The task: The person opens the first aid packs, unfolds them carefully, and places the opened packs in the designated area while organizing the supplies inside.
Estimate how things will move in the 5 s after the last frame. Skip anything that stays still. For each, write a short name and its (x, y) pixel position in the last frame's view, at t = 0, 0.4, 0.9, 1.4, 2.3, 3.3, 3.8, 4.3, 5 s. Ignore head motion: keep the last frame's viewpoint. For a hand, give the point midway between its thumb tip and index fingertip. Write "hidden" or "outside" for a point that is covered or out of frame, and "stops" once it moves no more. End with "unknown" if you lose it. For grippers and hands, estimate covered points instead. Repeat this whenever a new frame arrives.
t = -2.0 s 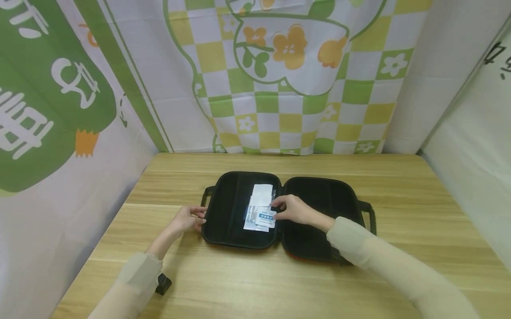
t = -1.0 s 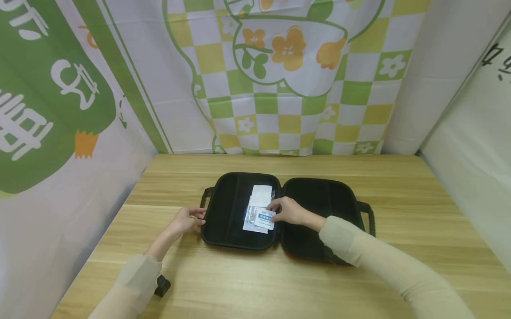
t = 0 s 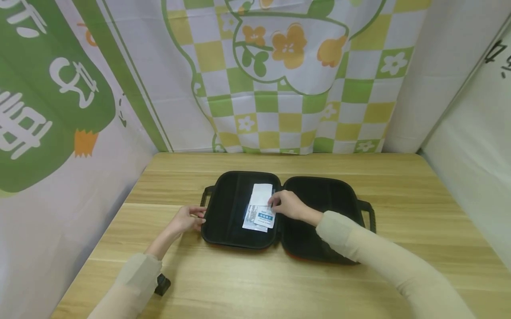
small white printed sachet: (261, 194) (261, 194) (260, 194) (261, 192) (256, 191) (260, 190) (265, 182) (284, 179) (331, 185)
right hand: (273, 206) (270, 203) (270, 204) (271, 205) (262, 204) (263, 187) (270, 176) (292, 169) (338, 173)

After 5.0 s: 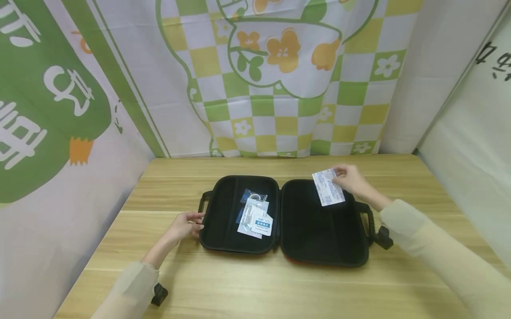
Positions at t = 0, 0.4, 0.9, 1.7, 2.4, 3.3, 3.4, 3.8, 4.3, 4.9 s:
small white printed sachet: (328, 187) (343, 194) (343, 201) (336, 202) (322, 205) (316, 201) stops
right hand: (335, 175) (349, 182) (350, 190) (344, 193) (332, 196) (327, 193) (327, 193) (328, 192) (326, 192) (331, 186)

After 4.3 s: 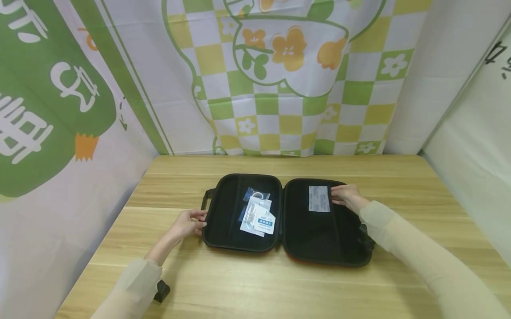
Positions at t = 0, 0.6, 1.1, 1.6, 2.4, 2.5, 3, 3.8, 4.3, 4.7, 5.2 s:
right hand: (330, 192) (334, 186) (310, 184) (281, 190) (252, 203) (251, 204) (248, 208) (256, 210) (260, 207) (264, 203) (267, 201)

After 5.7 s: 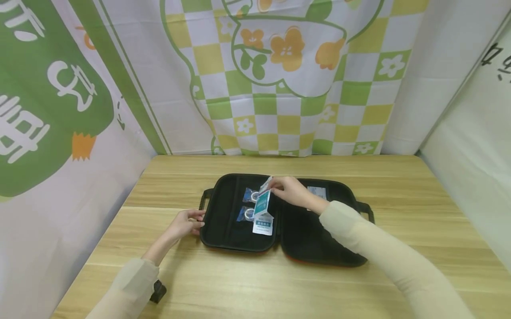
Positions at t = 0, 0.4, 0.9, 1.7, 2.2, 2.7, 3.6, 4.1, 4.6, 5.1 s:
teal and white medical pouch: (264, 197) (270, 194) (285, 195) (314, 208) (333, 212) (349, 218) (351, 231) (348, 232) (334, 234) (326, 234)
right hand: (273, 189) (279, 187) (295, 189) (325, 200) (343, 205) (357, 210) (360, 223) (355, 224) (344, 227) (338, 227)

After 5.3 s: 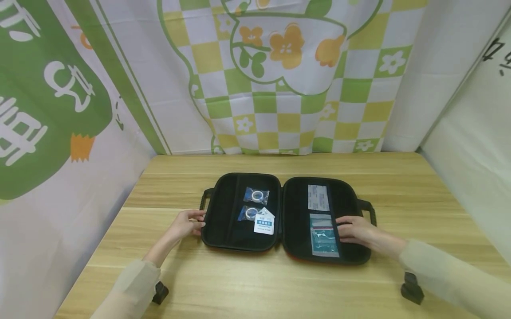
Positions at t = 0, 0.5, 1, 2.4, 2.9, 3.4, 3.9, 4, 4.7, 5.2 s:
left hand: (210, 217) (210, 217) (210, 216) (210, 217) (210, 217) (210, 217) (209, 212) (209, 208) (229, 192) (246, 188)
right hand: (337, 227) (333, 227) (334, 228) (350, 219) (361, 216) stops

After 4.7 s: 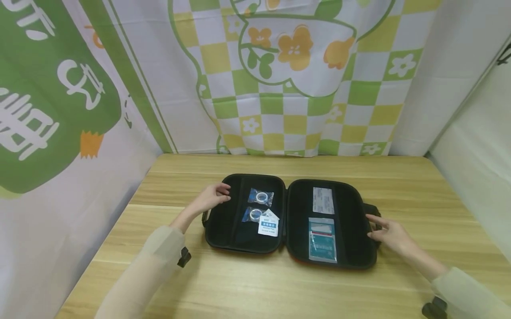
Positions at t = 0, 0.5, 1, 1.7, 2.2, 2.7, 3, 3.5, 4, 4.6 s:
tape roll in blue wrapper: (261, 198) (261, 198) (261, 198) (262, 197) (260, 195) (255, 190) (248, 189) (236, 186) (227, 184) (228, 187)
left hand: (234, 192) (251, 189) (261, 193) (263, 197) (263, 197) (257, 192) (250, 190) (238, 187) (229, 185) (230, 189)

